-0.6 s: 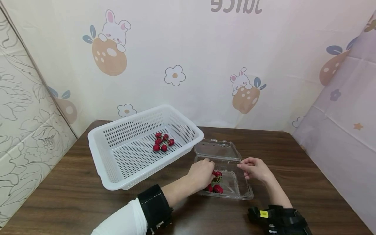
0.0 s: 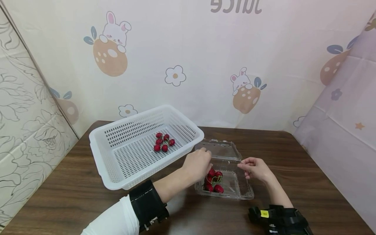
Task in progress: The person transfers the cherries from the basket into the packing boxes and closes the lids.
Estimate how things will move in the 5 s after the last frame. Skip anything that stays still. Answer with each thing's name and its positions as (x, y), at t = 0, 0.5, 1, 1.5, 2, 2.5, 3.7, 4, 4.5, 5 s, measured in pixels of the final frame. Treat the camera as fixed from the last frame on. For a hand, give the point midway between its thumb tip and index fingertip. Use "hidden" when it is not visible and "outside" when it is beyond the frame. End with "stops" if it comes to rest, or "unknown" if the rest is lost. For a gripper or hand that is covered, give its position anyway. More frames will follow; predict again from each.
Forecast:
pair of red cherries: (161, 148) (161, 148) (161, 148) (161, 148) (161, 148) hidden hidden (167, 153) (168, 151) (174, 143)
left hand: (215, 164) (206, 151) (191, 140) (180, 137) (175, 139) (174, 141) (173, 143) (173, 143) (173, 141) (176, 138)

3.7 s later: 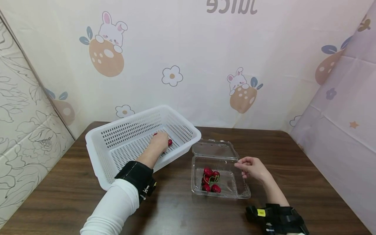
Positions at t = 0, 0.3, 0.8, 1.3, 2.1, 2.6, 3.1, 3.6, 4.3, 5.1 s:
pair of red cherries: hidden (164, 153) (164, 151) (170, 143) (195, 142) (210, 152) (219, 166) (222, 175) (224, 183) (225, 184)
left hand: (170, 143) (170, 143) (170, 142) (173, 138) (198, 143) (214, 157) (222, 173) (223, 184) (224, 186) (226, 183)

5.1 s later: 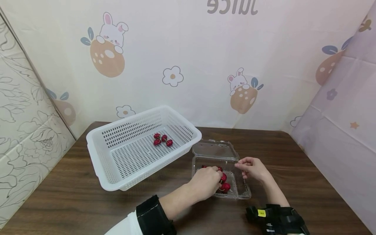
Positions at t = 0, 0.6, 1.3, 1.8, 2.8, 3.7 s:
left hand: (226, 183) (214, 166) (194, 149) (178, 138) (161, 128) (164, 135)

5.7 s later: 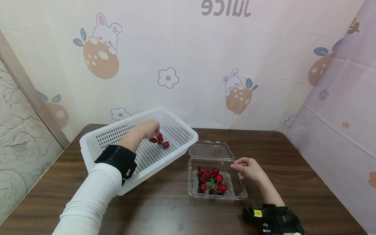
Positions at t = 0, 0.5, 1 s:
pair of red cherries: (156, 138) (166, 133) (177, 131)
left hand: (161, 136) (169, 132) (182, 128)

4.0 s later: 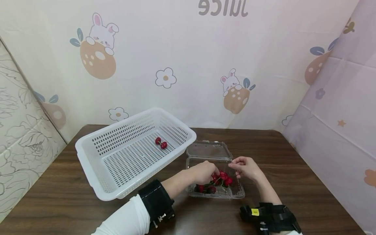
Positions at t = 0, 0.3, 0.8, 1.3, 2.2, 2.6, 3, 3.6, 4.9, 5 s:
pair of red cherries: (161, 143) (161, 143) (161, 143) (161, 143) (161, 143) (161, 143) (161, 143) (161, 143) (158, 149) (156, 149)
left hand: (221, 179) (222, 178) (222, 167) (210, 157) (175, 141) (167, 140) (163, 140) (163, 146) stops

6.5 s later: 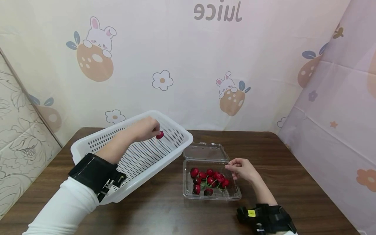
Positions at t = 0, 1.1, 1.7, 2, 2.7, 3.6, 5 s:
pair of red cherries: (159, 134) (180, 154) (193, 172) (198, 175) (203, 178) (205, 182) (210, 185)
clear plastic clamshell box: (211, 172) (211, 172) (211, 172) (211, 172) (211, 172) (211, 172) (218, 176)
left hand: (164, 137) (185, 162) (199, 181) (203, 186) (208, 188) (207, 190) (199, 189)
right hand: (234, 167) (234, 167) (234, 168) (234, 168) (234, 168) (234, 168) (242, 172)

